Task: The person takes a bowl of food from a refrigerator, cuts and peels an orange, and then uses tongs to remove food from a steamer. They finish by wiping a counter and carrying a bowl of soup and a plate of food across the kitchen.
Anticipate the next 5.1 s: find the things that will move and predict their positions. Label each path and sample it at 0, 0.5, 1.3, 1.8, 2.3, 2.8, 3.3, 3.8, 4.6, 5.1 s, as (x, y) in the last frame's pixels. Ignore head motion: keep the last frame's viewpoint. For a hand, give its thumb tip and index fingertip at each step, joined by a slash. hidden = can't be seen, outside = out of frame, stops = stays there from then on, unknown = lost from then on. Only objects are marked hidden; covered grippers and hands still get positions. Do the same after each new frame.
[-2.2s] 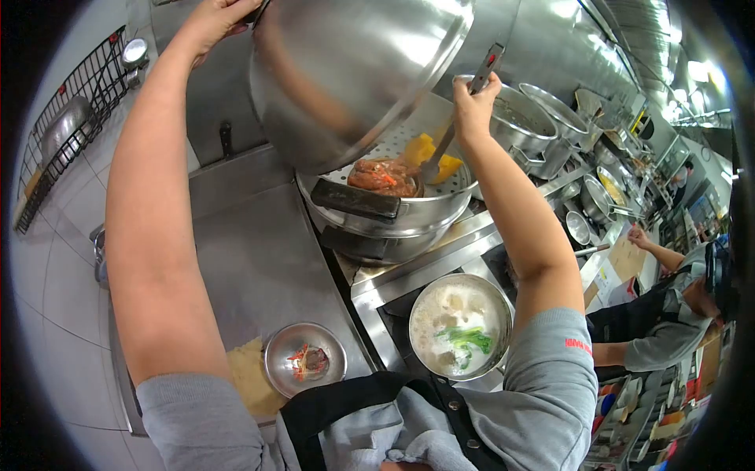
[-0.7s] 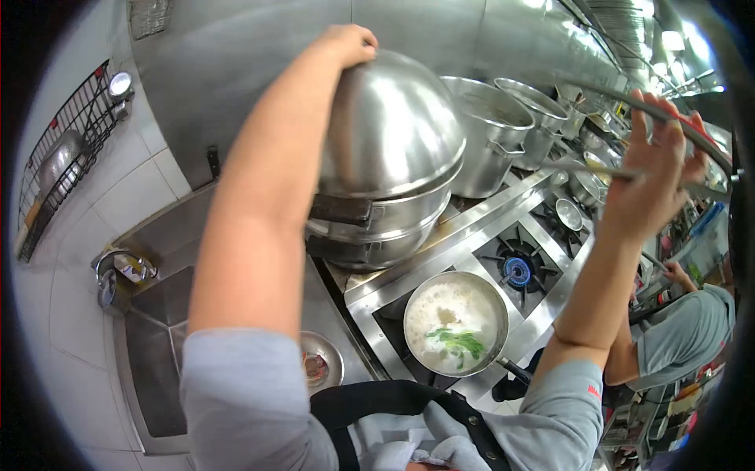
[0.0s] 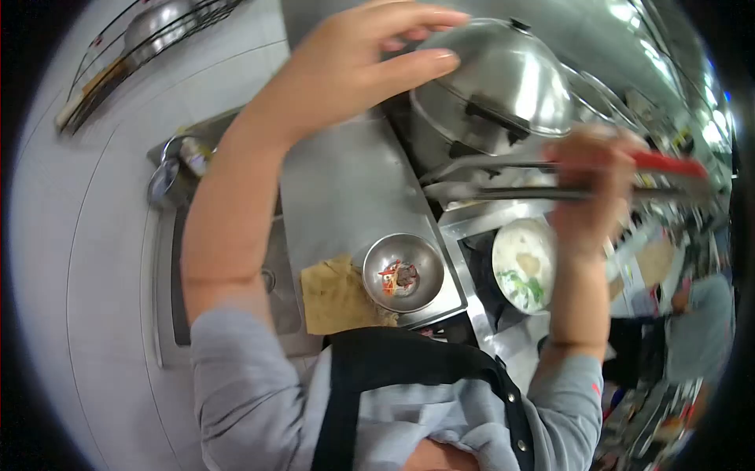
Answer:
steel tongs with red grip: (566, 179) (401, 319) outside outside outside hidden hidden hidden hidden hidden
left hand: (456, 62)/(460, 19) (346, 293)/(328, 228) outside outside outside unknown
right hand: (595, 149)/(583, 147) (362, 345)/(382, 319) outside outside unknown

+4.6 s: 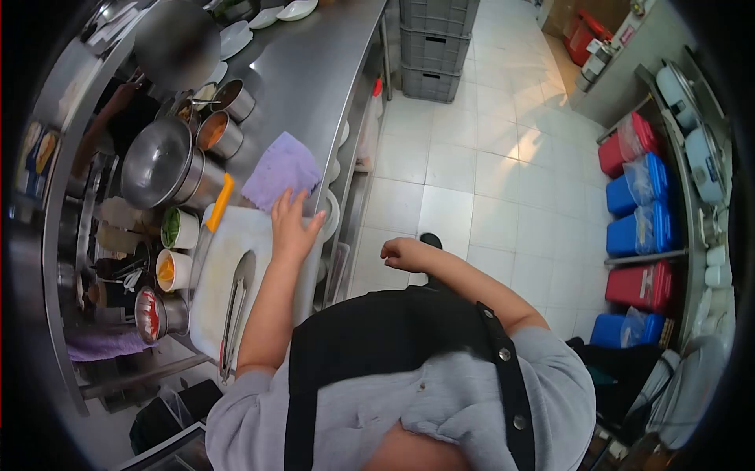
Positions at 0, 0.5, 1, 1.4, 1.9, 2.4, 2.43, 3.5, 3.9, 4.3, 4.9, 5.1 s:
white square dish: hidden hidden hidden hidden (396, 143) (346, 393) (341, 406) (169, 400) (147, 398) (120, 380) (101, 380) (93, 377)
left hand: (318, 215)/(302, 190) (327, 193)/(300, 160) (326, 198)/(301, 166) (326, 193)/(302, 167) (330, 216)/(312, 188) (336, 459)/(328, 455) (337, 465)/(329, 460) (185, 416)/(192, 415) (157, 403)/(161, 400) (131, 385)/(130, 383) (108, 386)/(109, 386) (100, 382)/(101, 382)
right hand: (388, 263)/(385, 256) (376, 128)/(376, 123) (340, 88)/(342, 82) (343, 83)/(345, 80) (398, 158)/(400, 157) (356, 381)/(352, 377) (348, 396)/(343, 392) (181, 405)/(180, 400) (159, 401)/(158, 400) (130, 380)/(128, 379) (104, 369)/(99, 372) (98, 366)/(94, 367)

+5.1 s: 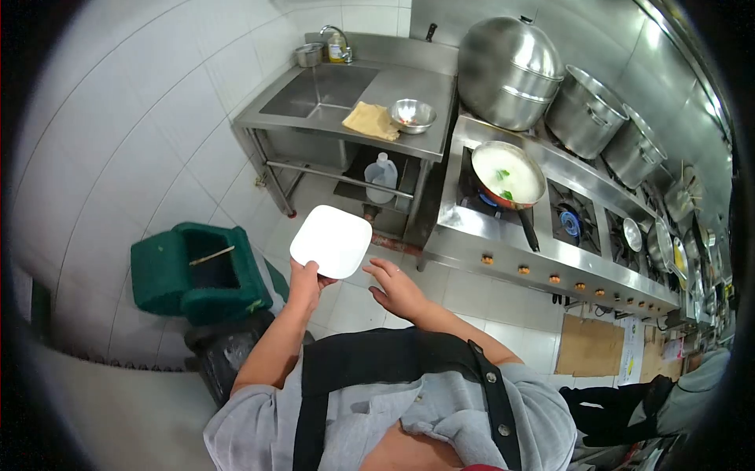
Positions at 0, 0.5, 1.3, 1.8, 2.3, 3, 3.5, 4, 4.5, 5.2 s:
white square dish: (330, 241) (343, 105) (397, 52) (423, 93) (423, 96) (423, 96) hidden hidden hidden hidden
small steel bowl with food scraps: (412, 115) (412, 115) (400, 94) (371, 88) (375, 75) hidden hidden hidden hidden hidden
left hand: (316, 263)/(315, 248) (327, 126)/(327, 119) (387, 60)/(384, 59) (414, 90)/(411, 86) (424, 54)/(424, 50) (474, 63)/(478, 62) (488, 281)/(489, 280) (460, 397)/(459, 398) outside outside
right hand: (375, 290)/(368, 268) (396, 159)/(396, 141) (415, 108)/(418, 112) (383, 94)/(394, 101) (397, 105)/(397, 107) (445, 130)/(446, 131) (503, 304)/(501, 302) outside outside unknown

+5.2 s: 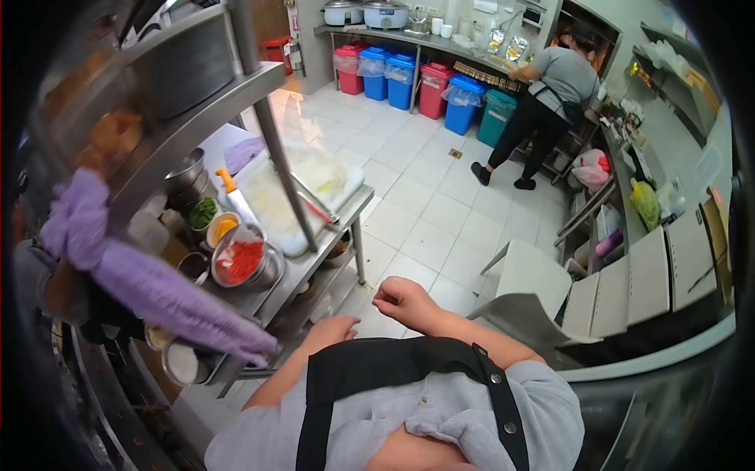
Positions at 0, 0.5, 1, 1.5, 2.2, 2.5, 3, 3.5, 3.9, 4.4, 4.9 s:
white soup bowl on a plate: hidden hidden (128, 199) (128, 199) (128, 199) (128, 199) (128, 199) (127, 199) (130, 189) (153, 161) (197, 128)
left hand: (352, 334)/(356, 323) (365, 194)/(359, 180) (348, 138)/(341, 131) (310, 116)/(300, 109) (248, 136)/(236, 149) (219, 109)/(208, 120) (154, 170)/(157, 189) (132, 192)/(137, 210) (137, 183)/(139, 199) (163, 156)/(163, 171) (209, 121)/(207, 136)
right hand: (376, 304)/(381, 302) (392, 177)/(383, 161) (375, 131)/(368, 133) (353, 109)/(347, 111) (283, 91)/(277, 94) (259, 84)/(251, 86) (217, 87)/(209, 89) (202, 101)/(199, 105) (201, 105)/(197, 109) (198, 107)/(194, 111) (185, 120)/(185, 133)

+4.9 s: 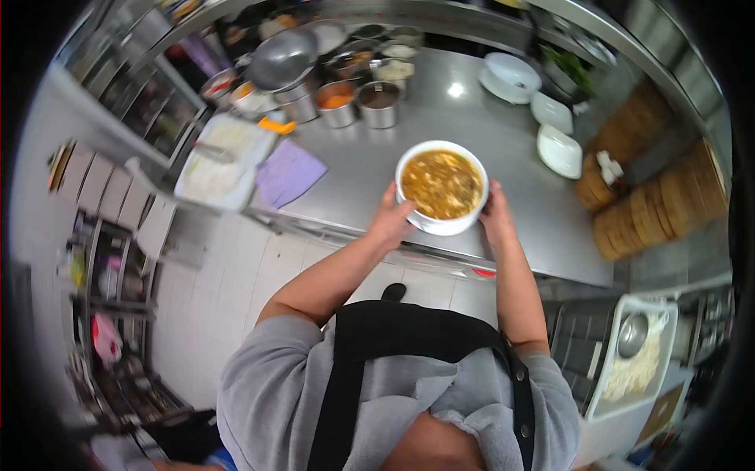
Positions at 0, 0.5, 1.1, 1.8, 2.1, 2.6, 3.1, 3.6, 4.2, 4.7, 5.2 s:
white soup bowl on a plate: (441, 185) (363, 252) (159, 319) (105, 356) (108, 382) (109, 414) (109, 431) (116, 443) (113, 442) (105, 432) hidden
left hand: (415, 204)/(396, 183) (342, 274)/(332, 245) (167, 334)/(164, 317) (123, 366)/(126, 373) (124, 391)/(128, 398) (125, 421)/(129, 427) (123, 436)/(128, 441) (127, 446)/(132, 450) (125, 445)/(130, 451) (125, 399)/(122, 397) (140, 341)/(142, 340)
right hand: (497, 184)/(486, 182) (420, 221)/(415, 212) (188, 279)/(191, 273) (111, 327)/(115, 330) (111, 358)/(115, 361) (111, 394)/(115, 397) (110, 416)/(114, 419) (113, 425)/(117, 426) (120, 422)/(124, 423) (133, 380)/(137, 380) (154, 348)/(161, 345)

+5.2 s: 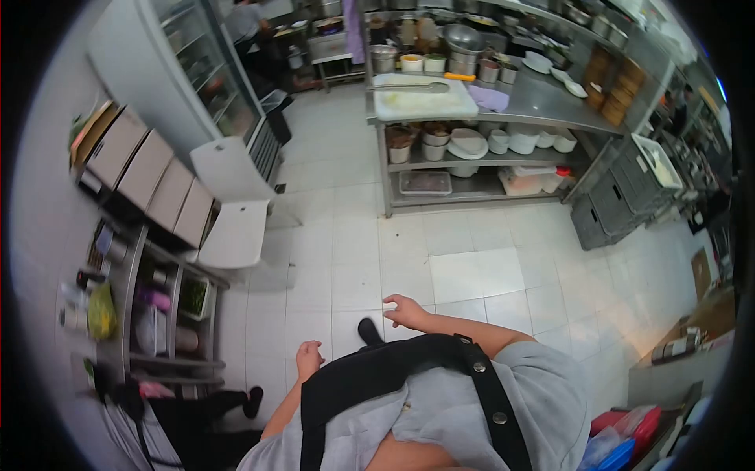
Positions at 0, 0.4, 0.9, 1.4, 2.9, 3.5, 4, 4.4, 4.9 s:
steel tongs with red grip: (410, 87) (410, 87) (410, 87) (347, 88) (296, 29) (321, 12) (334, 4) outside outside
left hand: (313, 345)/(317, 343) (334, 246)/(334, 243) (339, 163)/(342, 162) (276, 111)/(275, 112) (301, 36)/(302, 36) (309, 16)/(312, 14) outside unknown
right hand: (384, 314)/(386, 309) (401, 227)/(401, 221) (398, 101)/(393, 90) (349, 88)/(342, 86) (297, 34)/(299, 33) (322, 15)/(323, 18) (329, 7)/(331, 10) unknown

